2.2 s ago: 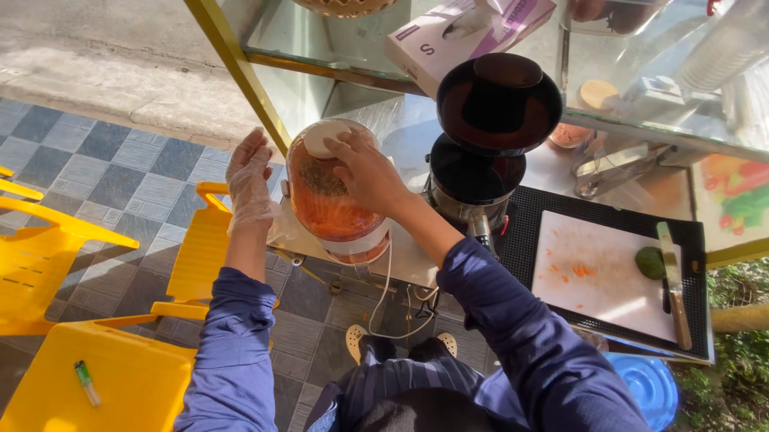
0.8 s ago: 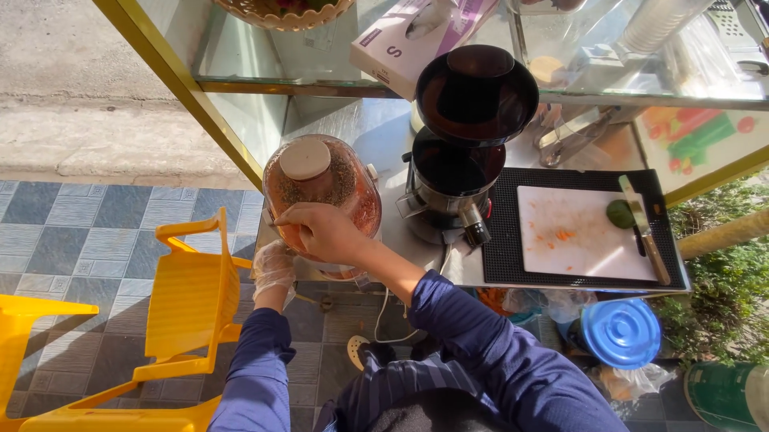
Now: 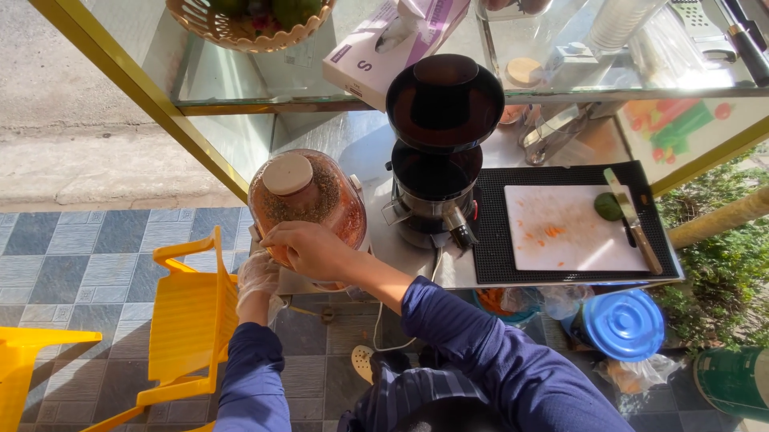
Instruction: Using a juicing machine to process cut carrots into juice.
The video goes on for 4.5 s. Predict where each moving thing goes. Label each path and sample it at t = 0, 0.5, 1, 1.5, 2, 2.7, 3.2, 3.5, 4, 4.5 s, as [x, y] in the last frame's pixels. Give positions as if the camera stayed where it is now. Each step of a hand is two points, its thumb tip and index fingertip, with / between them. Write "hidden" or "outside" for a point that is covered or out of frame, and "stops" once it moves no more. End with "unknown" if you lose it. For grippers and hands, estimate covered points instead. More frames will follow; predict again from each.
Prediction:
left hand: [274, 255]/[271, 252] [269, 173]/[264, 159] [321, 168]/[294, 146] [310, 161]/[286, 150] [294, 158]/[273, 150] [317, 205]/[287, 173] [317, 214]/[284, 183] stops
right hand: [284, 251]/[263, 244] [344, 208]/[317, 186] [335, 209]/[324, 193] [324, 223]/[316, 214] [343, 247]/[343, 239] [332, 298]/[342, 293] stops

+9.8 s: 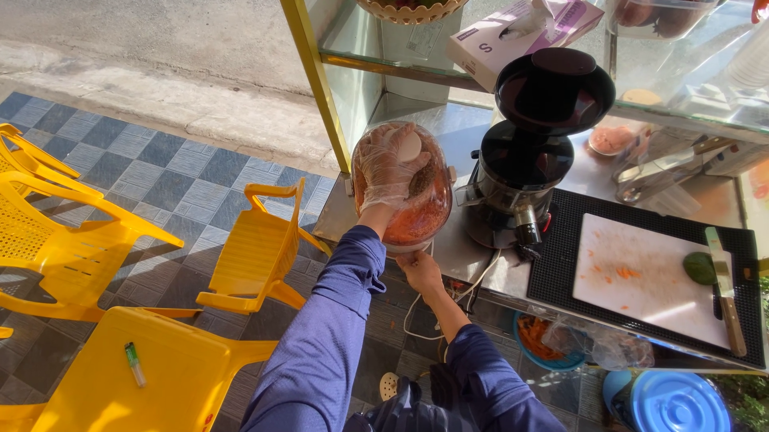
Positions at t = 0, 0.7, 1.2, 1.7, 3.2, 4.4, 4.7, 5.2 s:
stack of clear plastic cups: [747, 65] [747, 65] [747, 65] [747, 65] [577, 209] [594, 156] [624, 142] [647, 151]
left hand: [430, 161]/[414, 125] [414, 151]/[397, 119] [428, 130]/[420, 107] outside [634, 233]/[591, 203] [641, 173]/[603, 144] [653, 168]/[622, 130] [673, 263]/[626, 204]
right hand: [397, 257]/[407, 258] [390, 254]/[400, 257] [421, 260]/[426, 259] outside [679, 210]/[665, 203] [658, 152]/[654, 153] [706, 148]/[704, 143] [696, 258]/[682, 246]

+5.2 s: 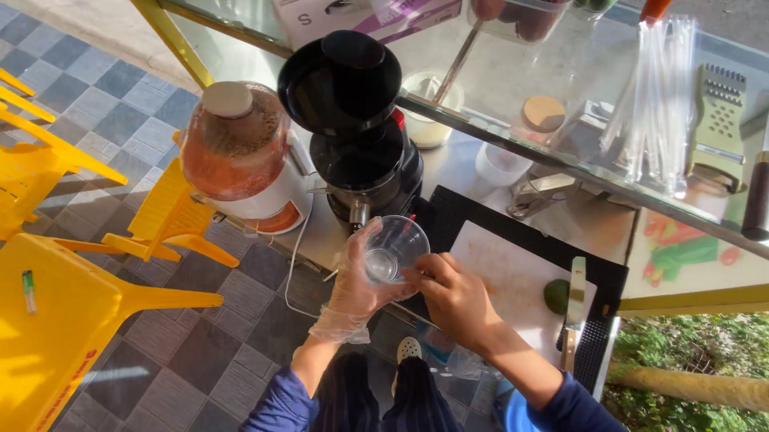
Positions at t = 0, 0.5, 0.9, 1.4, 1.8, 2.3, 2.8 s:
juice jug with white lid: [278, 220] [291, 221] [299, 229] [292, 238] [334, 274] [545, 319] [544, 305]
single clear plastic cup: [392, 252] [196, 247] [183, 239] [183, 244] [240, 264] [429, 271] [453, 283]
left hand: [413, 284]/[373, 219] [211, 253]/[171, 221] [193, 243]/[174, 210] [194, 249]/[168, 217] [262, 283]/[197, 243] [452, 290]/[407, 247] [471, 315]/[426, 268]
right hand: [425, 284]/[403, 270] [276, 233]/[281, 228] [268, 234]/[272, 232] [277, 266]/[279, 274] [342, 320]/[343, 327] [562, 376]/[554, 385] [567, 357]/[560, 366]

